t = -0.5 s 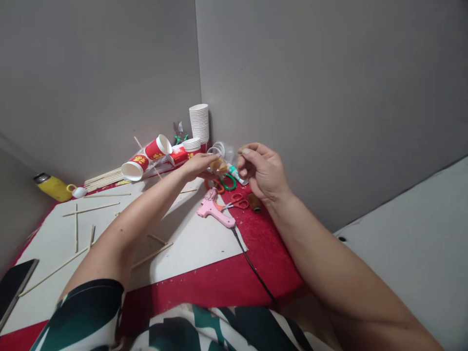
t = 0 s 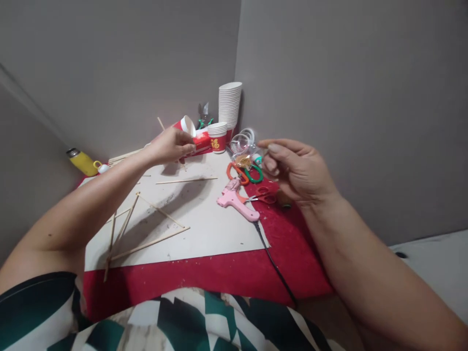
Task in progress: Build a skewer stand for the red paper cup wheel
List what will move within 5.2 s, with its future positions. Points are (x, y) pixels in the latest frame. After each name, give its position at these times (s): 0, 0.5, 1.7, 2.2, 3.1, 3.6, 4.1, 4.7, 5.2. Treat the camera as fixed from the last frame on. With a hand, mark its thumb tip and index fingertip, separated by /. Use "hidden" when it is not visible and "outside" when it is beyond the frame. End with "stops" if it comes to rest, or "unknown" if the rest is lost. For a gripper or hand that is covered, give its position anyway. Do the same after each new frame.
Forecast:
tan rubber band: (265, 151) (231, 166) hidden hidden hidden hidden hidden hidden hidden
single wooden skewer: (186, 180) (186, 180) (179, 179) (158, 204) (181, 204) (185, 200) (178, 201) (170, 198) (171, 198)
frame of three joined wooden skewers: (150, 244) (150, 244) (147, 238) (146, 245) (165, 257) (166, 257) (169, 260) (169, 260) (166, 262)
left hand: (194, 152)/(194, 157) (151, 209)/(158, 206) (156, 203)/(161, 205) (142, 196)/(143, 199) (141, 209)/(143, 188) (144, 208)/(146, 193) (143, 207)/(144, 201) (143, 198)/(145, 198) (143, 200)/(143, 200)
right hand: (264, 147)/(261, 145) (222, 166)/(215, 160) (182, 185)/(187, 188) (161, 218)/(168, 218) (189, 214)/(193, 216) (197, 207)/(197, 201) (182, 205)/(190, 199) (173, 201)/(182, 196) (176, 199)/(185, 193)

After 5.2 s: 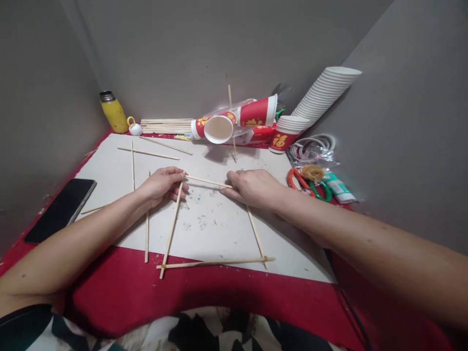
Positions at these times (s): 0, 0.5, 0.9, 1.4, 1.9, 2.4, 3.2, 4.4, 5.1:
tan rubber band: hidden (242, 167) (200, 164) (185, 173) (181, 172) (181, 177) (185, 176) stops
single wooden skewer: (222, 185) (221, 185) (220, 185) (224, 194) (216, 197) (222, 205) (221, 205) (219, 201) (217, 197)
right hand: (224, 188)/(232, 182) (241, 171)/(231, 167) (191, 170)/(186, 160) (188, 180)/(184, 173) (184, 181)/(181, 173) (183, 182)/(178, 170) (187, 184)/(178, 165) (181, 185)/(193, 187) (186, 184)/(191, 186)

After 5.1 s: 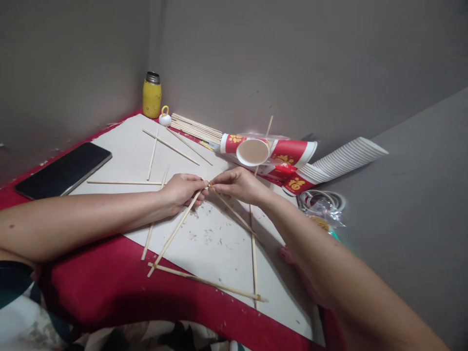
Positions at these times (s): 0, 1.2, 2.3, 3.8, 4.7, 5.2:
tan rubber band: (209, 183) (210, 181) hidden (211, 189) stops
single wooden skewer: (235, 214) (235, 216) (234, 231) (237, 230) (240, 228) (242, 227)
frame of three joined wooden skewers: (206, 282) (196, 278) (196, 286) (199, 289) stops
right hand: (209, 190)/(208, 193) (209, 179)/(208, 178) (200, 186)/(209, 181) (216, 194)/(215, 192) (210, 202)/(219, 199) (215, 198)/(220, 200)

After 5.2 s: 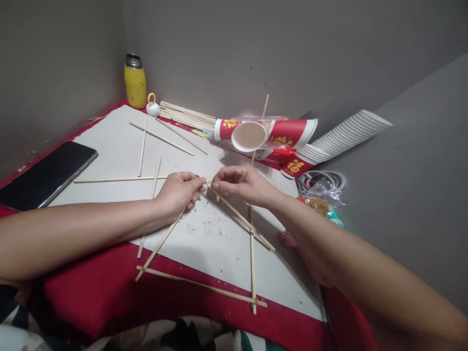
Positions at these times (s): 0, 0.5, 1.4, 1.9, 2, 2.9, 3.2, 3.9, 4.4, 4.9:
tan rubber band: (208, 183) (209, 185) (201, 177) hidden hidden hidden hidden (210, 187) (211, 184) (212, 178)
single wooden skewer: (241, 217) (238, 219) (233, 213) (236, 216) (236, 216) (236, 208) (237, 217) (243, 222) (237, 224) (240, 214)
frame of three joined wooden skewers: (200, 286) (198, 287) (197, 288) (195, 289) (193, 289) (191, 289) (191, 293) (195, 286) (195, 286) (197, 279)
left hand: (203, 180)/(203, 185) (204, 183)/(204, 188) (205, 184)/(204, 190) (204, 185)/(200, 182) (205, 186)/(202, 183) (205, 188)/(206, 184) (206, 189)/(206, 186) (208, 186)/(203, 186) (209, 185)/(203, 183) (215, 184)/(207, 182)
right hand: (211, 190)/(217, 191) (216, 190)/(233, 195) (192, 176)/(213, 180) (185, 174)/(209, 182) (188, 177)/(211, 181) (184, 177)/(202, 186) (193, 182)/(205, 192) (217, 191)/(216, 195) (216, 188)/(222, 189) (207, 180)/(217, 178)

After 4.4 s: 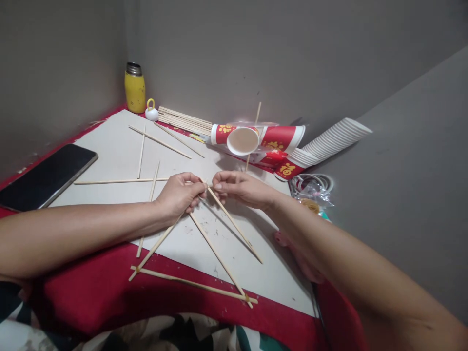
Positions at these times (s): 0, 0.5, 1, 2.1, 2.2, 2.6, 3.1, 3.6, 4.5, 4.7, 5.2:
tan rubber band: (208, 186) (209, 180) (203, 182) hidden hidden hidden (210, 185) (209, 181) (200, 178) (201, 178) (195, 170)
single wooden skewer: (233, 223) (235, 214) (236, 217) (243, 209) (241, 208) (239, 209) (237, 223) (228, 200) (244, 195) (249, 198) (241, 184)
frame of three joined wooden skewers: (193, 284) (195, 277) (190, 280) (188, 275) (187, 275) (188, 276) (192, 274) (195, 274) (199, 273) (197, 273) (205, 278)
left hand: (206, 187)/(201, 185) (212, 185)/(205, 184) (208, 191)/(204, 191) (208, 195)/(209, 196) (207, 193)/(208, 194) (206, 191)/(207, 190) (208, 185)/(203, 188) (208, 188)/(203, 186) (200, 173)/(198, 182) (200, 173)/(198, 181) (193, 166)/(193, 173)
right hand: (213, 190)/(218, 190) (205, 182)/(213, 180) (203, 181)/(208, 183) (198, 183)/(193, 180) (198, 183)/(193, 179) (198, 182)/(193, 183) (218, 188)/(213, 185) (214, 198)/(217, 202) (229, 207)/(224, 198) (202, 247)/(211, 246) (234, 229)/(236, 232)

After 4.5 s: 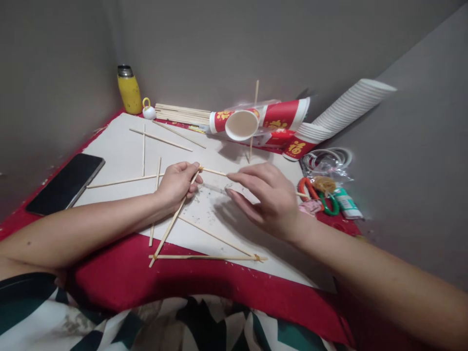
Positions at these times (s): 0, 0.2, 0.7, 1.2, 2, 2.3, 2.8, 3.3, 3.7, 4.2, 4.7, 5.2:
tan rubber band: (200, 169) (201, 169) (194, 163) (191, 162) (190, 171) (195, 166) (195, 169) (194, 168) stops
single wooden skewer: (245, 180) (251, 182) (242, 170) (230, 173) (228, 186) (230, 183) (230, 181) (231, 172) (229, 173) (229, 172) (227, 171) (234, 171)
frame of three joined wooden skewers: (207, 257) (205, 258) (214, 263) (219, 254) (223, 257) (224, 249) (230, 252) (235, 254) (226, 253) stops
left hand: (200, 164)/(198, 173) (199, 164)/(198, 172) (192, 159)/(192, 166) (189, 158)/(191, 165) (187, 166)/(178, 177) (189, 166)/(193, 165) (193, 170)/(195, 172) (194, 171)/(192, 173) (193, 170)/(191, 172) (192, 170)/(191, 171) (191, 167)/(189, 168) (228, 171)/(218, 168)
right hand: (228, 193)/(224, 185) (208, 234)/(218, 233) (240, 215)/(242, 218) (266, 209)/(268, 196) (264, 202)/(256, 194) (265, 202)/(257, 196) (265, 200)/(259, 199) (265, 199)/(259, 182) (265, 197)/(262, 175) (262, 194)/(257, 174) (264, 197)/(257, 177) (263, 197)/(256, 180)

